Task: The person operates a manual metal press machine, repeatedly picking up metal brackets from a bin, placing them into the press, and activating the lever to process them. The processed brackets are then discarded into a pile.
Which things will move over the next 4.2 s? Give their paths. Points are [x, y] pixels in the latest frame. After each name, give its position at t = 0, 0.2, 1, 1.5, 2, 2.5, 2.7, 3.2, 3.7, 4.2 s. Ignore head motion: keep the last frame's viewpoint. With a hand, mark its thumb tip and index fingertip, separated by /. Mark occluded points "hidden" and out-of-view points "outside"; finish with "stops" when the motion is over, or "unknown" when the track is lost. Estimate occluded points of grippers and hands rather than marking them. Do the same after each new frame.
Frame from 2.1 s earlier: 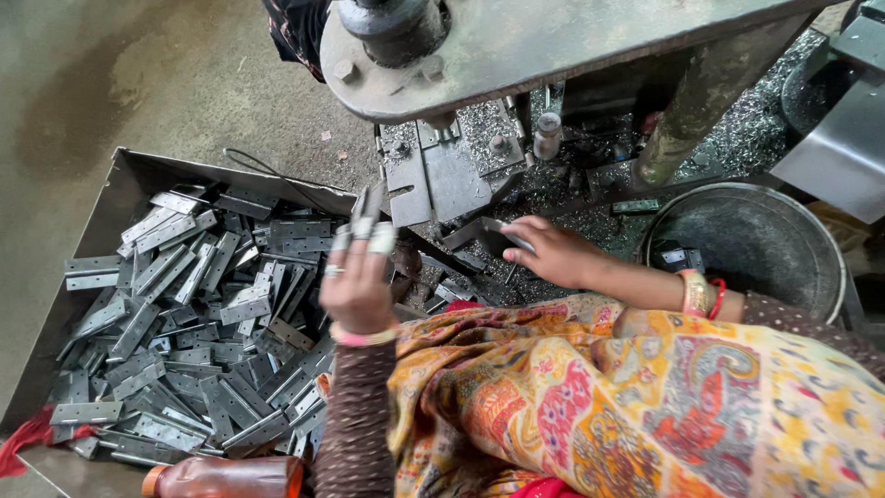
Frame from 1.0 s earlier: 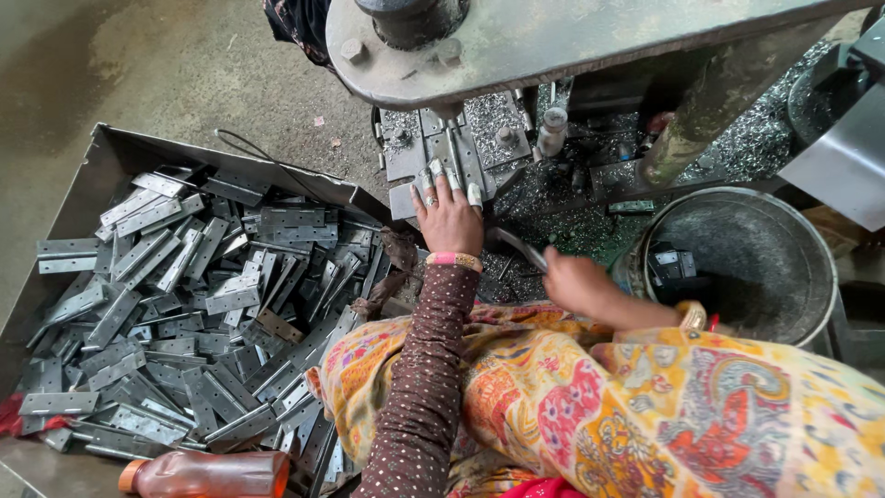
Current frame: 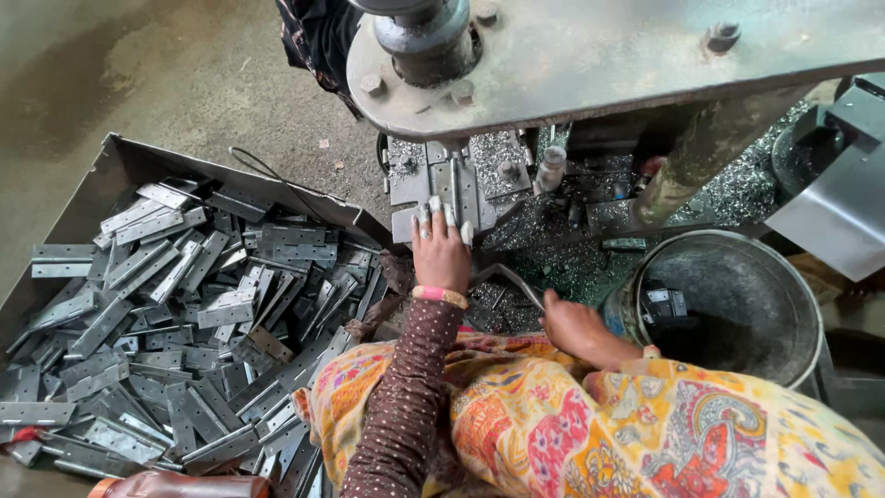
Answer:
bent metal press lever: [520, 282] [515, 267] [520, 264] [522, 282] [528, 289] [522, 267] [521, 266] [520, 268] [516, 265] [526, 288]
steel hinge: [455, 190] [454, 183] [457, 163] [450, 166] [445, 154] [462, 180] [475, 223] [429, 204] [460, 205] [456, 199]
left hand: [460, 235]/[447, 222] [464, 214]/[447, 214] [466, 204]/[459, 208] [458, 209]/[453, 207] [453, 189]/[448, 191] [471, 239]/[467, 225] [470, 264]/[465, 249] [454, 213]/[446, 199] [474, 252]/[455, 244] [470, 235]/[455, 231]
right hand: [538, 315]/[552, 304] [527, 306]/[546, 287] [528, 302]/[550, 284] [540, 315]/[550, 298] [544, 317]/[554, 302] [530, 281]/[543, 253] [532, 280]/[538, 258] [533, 282]/[536, 260] [531, 306]/[543, 281] [543, 316]/[554, 305]

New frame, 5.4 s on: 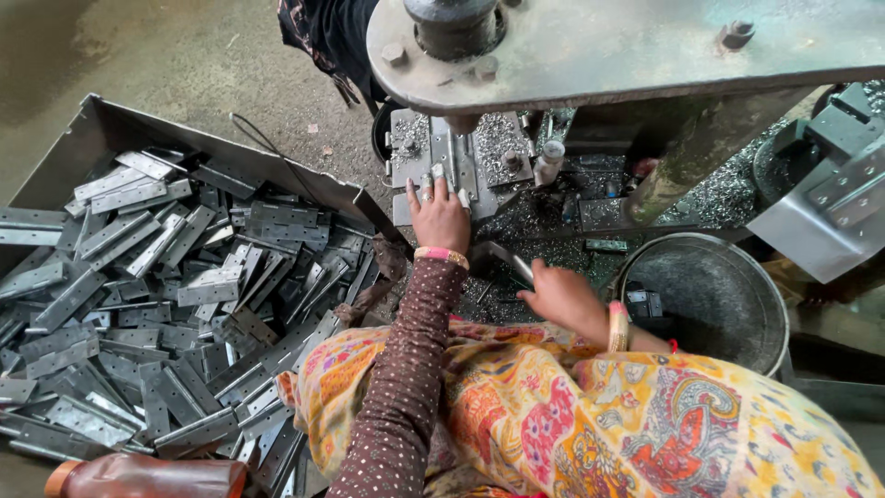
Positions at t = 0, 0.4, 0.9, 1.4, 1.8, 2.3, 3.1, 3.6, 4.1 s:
bent metal press lever: [516, 264] [516, 276] [515, 272] [517, 263] [518, 271] [524, 264] [495, 256] stops
steel hinge: [454, 163] [452, 162] [449, 153] [459, 148] [458, 143] [451, 123] [437, 129] stops
steel hinge: hidden hidden hidden hidden hidden hidden hidden [215, 272] [231, 258]
left hand: [458, 203]/[452, 207] [457, 206]/[450, 206] [455, 210]/[446, 211] [466, 196]/[459, 193] [460, 195]/[454, 194] [455, 171]/[454, 170] [235, 261]/[219, 251] [219, 278]/[179, 282] [221, 269]/[187, 273]
right hand: [524, 294]/[543, 279] [525, 311]/[542, 293] [528, 304]/[538, 293] [526, 295]/[542, 279] [529, 304]/[545, 291] [539, 296]/[551, 285] [516, 282]/[517, 264] stops

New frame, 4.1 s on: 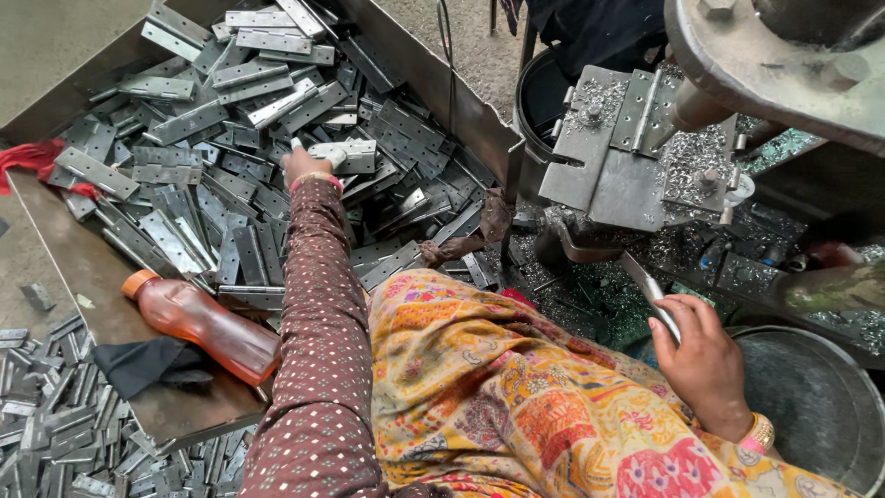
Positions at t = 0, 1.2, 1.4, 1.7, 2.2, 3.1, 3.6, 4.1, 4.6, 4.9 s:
bent metal press lever: [643, 281] [641, 278] [645, 291] [625, 280] [621, 298] [626, 296] [628, 291] [618, 300] [644, 290] [646, 288]
steel hinge: [344, 156] [633, 197] [627, 188] [629, 182] [625, 182] [638, 149] [642, 138] [644, 132] [653, 230] [617, 214]
left hand: [332, 163]/[300, 153] [624, 240]/[632, 224] [608, 227]/[611, 201] [605, 227]/[595, 220] [604, 215]/[593, 207] [619, 193]/[609, 192] [616, 180]/[606, 183] [620, 167]/[607, 169] [620, 249]/[623, 236] [613, 198]/[585, 189]
right hand: [653, 322]/[661, 303] [645, 326]/[658, 306] [642, 331]/[667, 299] [629, 322]/[654, 319] [624, 338]/[644, 334] [625, 332]/[647, 332] [616, 333]/[644, 327] [614, 337]/[637, 338] [656, 307]/[697, 287] [656, 308]/[704, 288]

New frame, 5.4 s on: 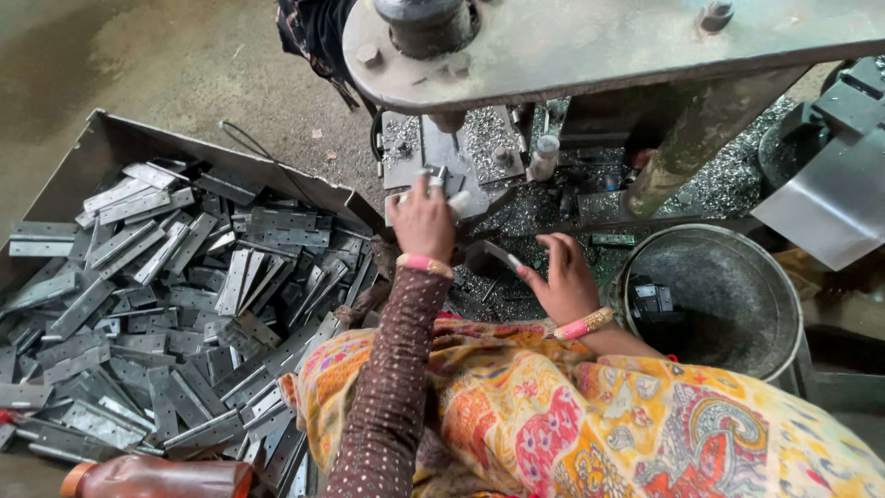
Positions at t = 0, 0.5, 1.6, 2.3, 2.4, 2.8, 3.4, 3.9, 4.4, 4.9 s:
bent metal press lever: [505, 257] [514, 256] [520, 269] [518, 268] [518, 264] [523, 271] [511, 256] [509, 258] [518, 257] [515, 252]
steel hinge: [445, 190] [462, 175] [450, 153] [450, 142] [452, 138] [447, 129] [446, 116] stops
steel hinge: hidden hidden hidden hidden hidden hidden hidden [232, 271] [286, 238] [448, 185]
left hand: [446, 198]/[435, 177] [476, 210]/[459, 205] [453, 197]/[446, 193] [456, 197]/[451, 189] [459, 194]/[453, 189] [449, 171]/[443, 170] [266, 240]/[255, 240] [227, 273]/[224, 269] [268, 245]/[253, 230] [464, 221]/[449, 217]
right hand: [520, 265]/[543, 234] [525, 297]/[544, 273] [534, 300]/[547, 289] [533, 297]/[544, 286] [528, 299]/[548, 283] [535, 297]/[548, 286] [524, 272]/[530, 249] stops

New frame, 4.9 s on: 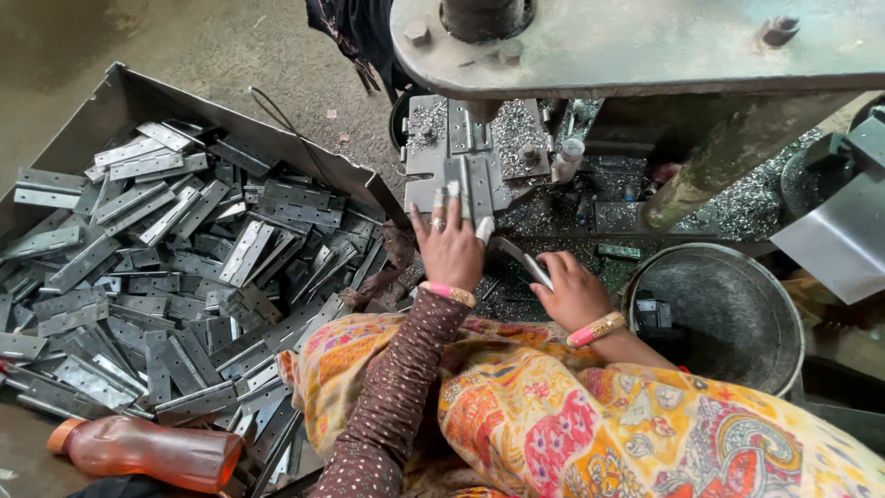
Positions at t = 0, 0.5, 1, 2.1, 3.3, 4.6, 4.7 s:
steel hinge: [466, 188] [474, 161] [462, 150] [473, 164] [472, 161] [474, 132] [477, 158]
left hand: [479, 225]/[464, 220] [479, 197]/[467, 193] [446, 155]/[430, 138] [478, 203]/[470, 208] [478, 199]/[468, 199] [473, 168]/[463, 182] [484, 192]/[478, 191]
right hand: [533, 286]/[543, 257] [543, 296]/[559, 288] [542, 304]/[561, 290] [541, 302]/[564, 286] [540, 314]/[559, 302] [533, 298]/[557, 288] [536, 283]/[556, 261]

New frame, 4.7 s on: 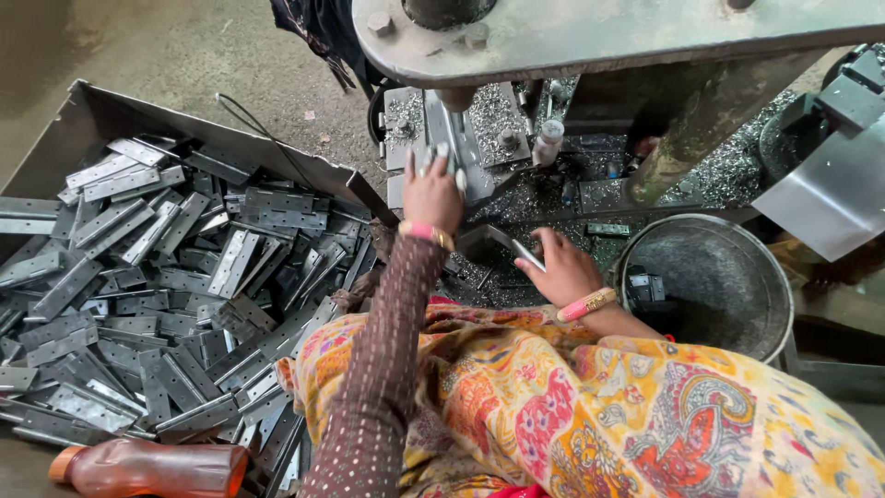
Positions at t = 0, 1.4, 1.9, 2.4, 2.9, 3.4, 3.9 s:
steel hinge: [452, 144] [452, 163] [445, 164] [441, 139] [447, 127] [443, 118] [435, 105]
left hand: [463, 177]/[458, 177] [467, 198]/[452, 193] [452, 195]/[442, 194] [451, 190]/[442, 186] [459, 175]/[451, 176] [452, 167]/[448, 178] [412, 194]/[402, 170]
right hand: [522, 265]/[541, 241] [527, 284]/[546, 266] [528, 299]/[546, 278] [526, 292]/[539, 282] [529, 285]/[543, 275] [524, 284]/[545, 269] [529, 289]/[548, 271]

